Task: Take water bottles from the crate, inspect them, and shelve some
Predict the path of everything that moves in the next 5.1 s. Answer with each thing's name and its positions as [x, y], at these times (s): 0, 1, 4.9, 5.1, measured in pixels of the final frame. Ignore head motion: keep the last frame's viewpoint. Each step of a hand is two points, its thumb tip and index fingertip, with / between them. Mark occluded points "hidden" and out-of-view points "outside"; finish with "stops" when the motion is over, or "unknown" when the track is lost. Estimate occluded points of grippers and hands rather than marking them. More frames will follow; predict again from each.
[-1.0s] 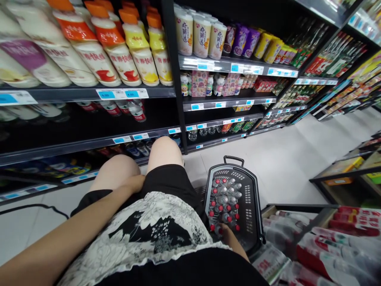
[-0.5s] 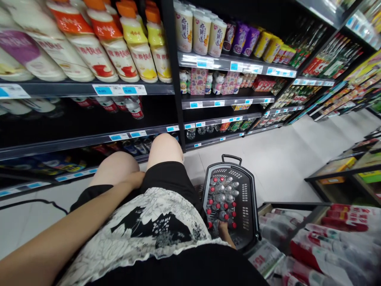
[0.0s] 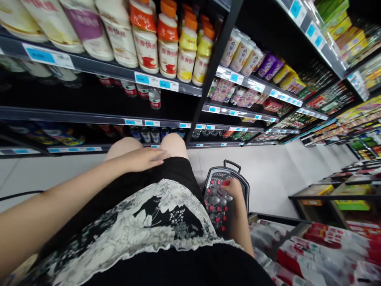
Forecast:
small red-capped water bottle: [223, 191] [107, 176] [107, 201] [113, 200]
left hand: [167, 165]/[170, 157] [89, 235]/[132, 199] [52, 272]/[137, 228] [62, 265]/[136, 228]
right hand: [222, 187]/[223, 186] [112, 162]/[114, 137] unknown

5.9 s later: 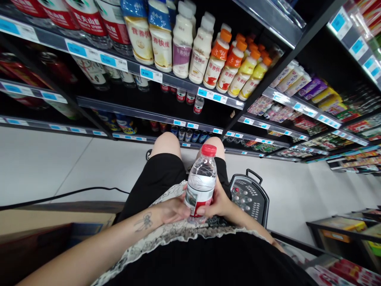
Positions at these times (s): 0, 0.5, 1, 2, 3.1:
small red-capped water bottle: [202, 183] [202, 182] [203, 182] [207, 175] [203, 159]
left hand: [192, 216]/[212, 206] [191, 216]/[216, 203] [191, 205]/[210, 198] [191, 186]/[194, 173] [188, 176]/[188, 162]
right hand: [196, 219]/[197, 170] [196, 217]/[199, 168] [200, 216]/[195, 175] [219, 173]/[217, 164] [207, 147]/[210, 151]

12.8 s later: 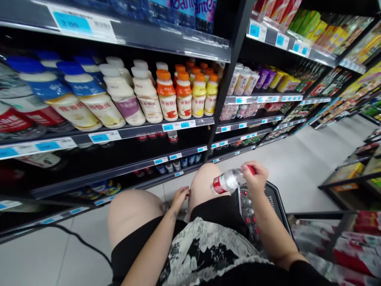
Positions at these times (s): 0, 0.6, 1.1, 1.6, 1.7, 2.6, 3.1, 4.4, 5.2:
small red-capped water bottle: [230, 180] [191, 187] [192, 192] [194, 181] stops
left hand: [188, 189]/[190, 187] [185, 185]/[194, 191] [186, 189]/[200, 196] [189, 182]/[194, 183] [192, 185]/[192, 182] [195, 189]/[193, 181] [195, 188]/[193, 181] [198, 191]/[196, 182] [199, 193]/[197, 182]
right hand: [243, 166]/[242, 169] [197, 172]/[196, 169] [197, 196]/[183, 186] [190, 177]/[191, 176] [192, 175]/[194, 174] [186, 180]/[189, 175] [186, 180]/[189, 175] [188, 179]/[189, 175] [195, 171]/[193, 174]

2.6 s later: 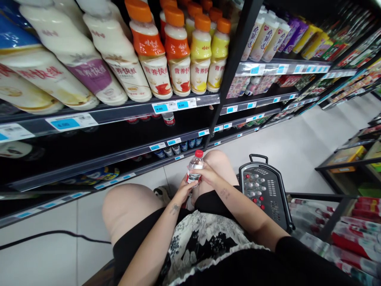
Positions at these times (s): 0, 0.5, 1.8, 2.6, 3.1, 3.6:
left hand: [199, 181]/[196, 170] [199, 180]/[196, 171] [201, 184]/[198, 172] [203, 186]/[199, 172] [195, 188]/[204, 185] [191, 181]/[186, 173]
right hand: [189, 173]/[192, 167] [189, 173]/[191, 166] [190, 172]/[191, 166] [198, 163]/[195, 165] [205, 161]/[196, 165] [206, 157]/[200, 160]

